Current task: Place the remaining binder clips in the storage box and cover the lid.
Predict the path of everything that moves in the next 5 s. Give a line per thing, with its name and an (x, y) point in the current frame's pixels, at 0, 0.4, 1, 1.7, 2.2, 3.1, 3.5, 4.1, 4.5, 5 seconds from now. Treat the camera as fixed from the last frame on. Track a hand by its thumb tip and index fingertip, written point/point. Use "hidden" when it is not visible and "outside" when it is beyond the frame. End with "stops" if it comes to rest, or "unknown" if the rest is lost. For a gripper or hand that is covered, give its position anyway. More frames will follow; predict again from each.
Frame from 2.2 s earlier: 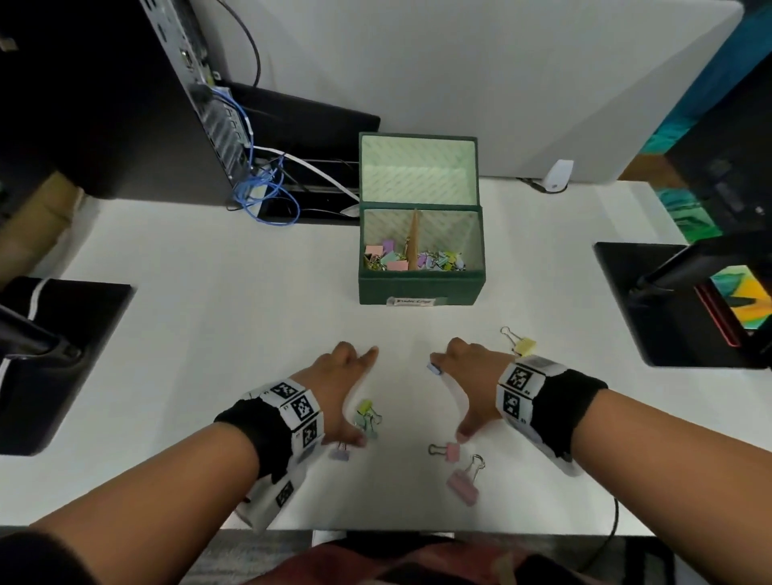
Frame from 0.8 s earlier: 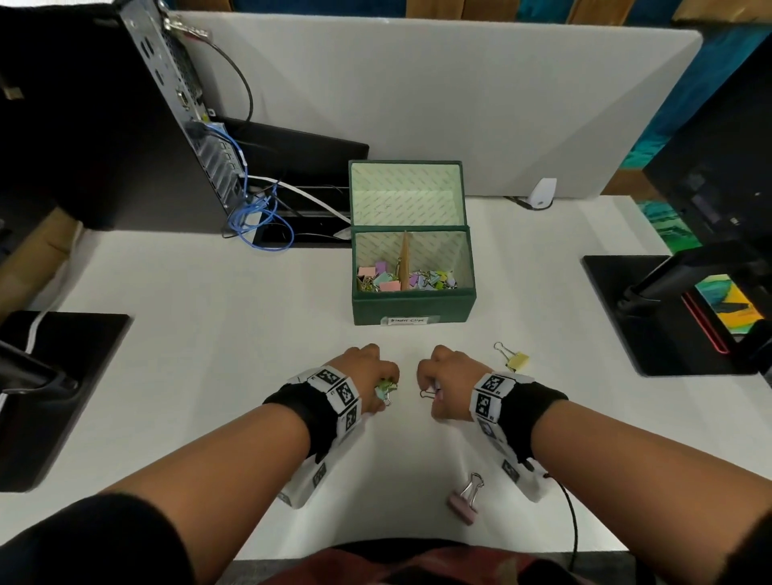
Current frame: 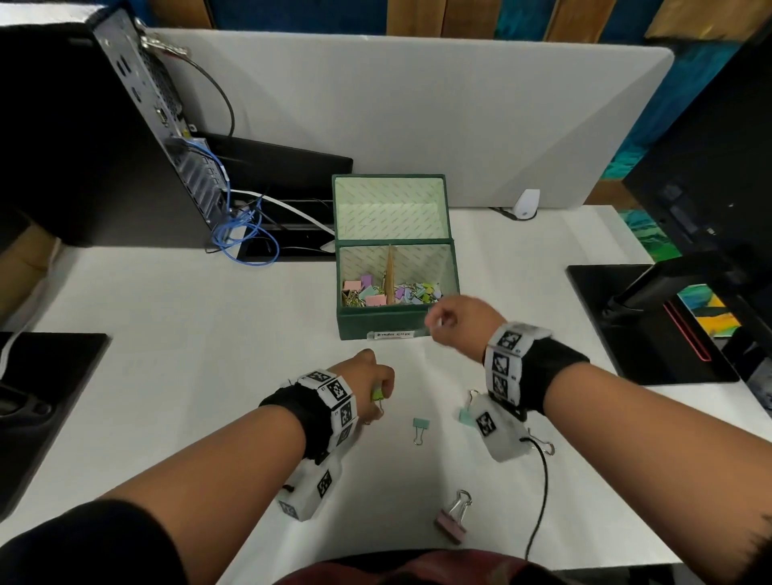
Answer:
large pink binder clip: (451, 522) (451, 522) (451, 522) (451, 522) (451, 522) (451, 522) (451, 522) (451, 522) (462, 486) (461, 457)
large light pink binder clip: hidden hidden hidden hidden hidden (527, 441) (527, 441) (519, 429) (527, 433) (512, 391)
large mint green binder clip: (467, 415) (467, 415) (467, 415) (467, 415) (467, 415) (467, 415) (467, 415) (467, 415) (467, 415) (479, 399)
small mint green binder clip: (420, 426) (420, 426) (430, 419) (384, 414) (391, 389) hidden hidden hidden hidden hidden
small purple binder clip: (311, 472) (311, 472) (311, 472) (311, 472) (306, 458) (369, 347) hidden hidden hidden hidden
left hand: (378, 414)/(386, 394) (370, 407)/(375, 388) (421, 308)/(413, 303) (322, 427)/(346, 392) (318, 463)/(344, 446) (372, 360)/(379, 352) (423, 288)/(424, 273) (443, 508)/(484, 499) (451, 487)/(467, 475) (458, 456)/(476, 446)
right hand: (433, 332)/(427, 328) (427, 333)/(414, 320) (431, 430)/(421, 411) (391, 416)/(377, 404) (403, 387)/(384, 386) (455, 292)/(444, 266) (514, 398)/(502, 379) (513, 438)/(516, 419) (522, 442)/(531, 424) (519, 391)/(504, 386)

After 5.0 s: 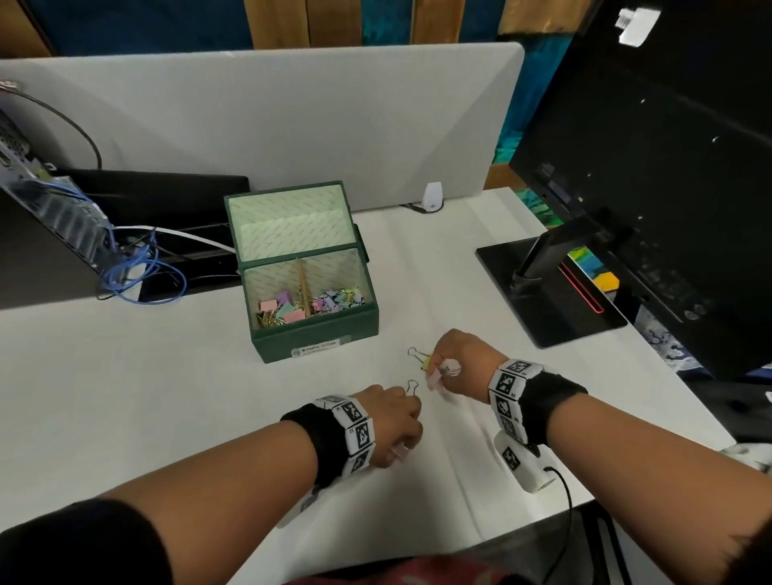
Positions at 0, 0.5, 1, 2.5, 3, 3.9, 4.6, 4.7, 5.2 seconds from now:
green storage box lid: (292, 222) (292, 222) (292, 222) (292, 222) (292, 222) (290, 249) (299, 305) (299, 316) (301, 319)
large pink binder clip: (401, 452) (398, 397) hidden hidden hidden hidden hidden hidden hidden
large light pink binder clip: (435, 378) (431, 378) (437, 376) (450, 323) (368, 269) hidden hidden hidden hidden
large mint green binder clip: (411, 392) (411, 398) (401, 384) (369, 363) hidden hidden hidden hidden hidden
left hand: (396, 453)/(414, 438) (399, 400)/(400, 393) (386, 387)/(405, 378) (362, 364)/(376, 355) (278, 294)/(278, 257) (250, 355)/(237, 302) (169, 308)/(194, 313) (197, 307)/(223, 317) (248, 325)/(240, 323)
right hand: (444, 376)/(430, 374) (436, 379)/(427, 372) (438, 376)/(431, 367) (452, 339)/(448, 333) (367, 283)/(364, 282) (313, 236)/(335, 216) (323, 254)/(322, 254) (336, 318)/(330, 294) (342, 327)/(332, 305)

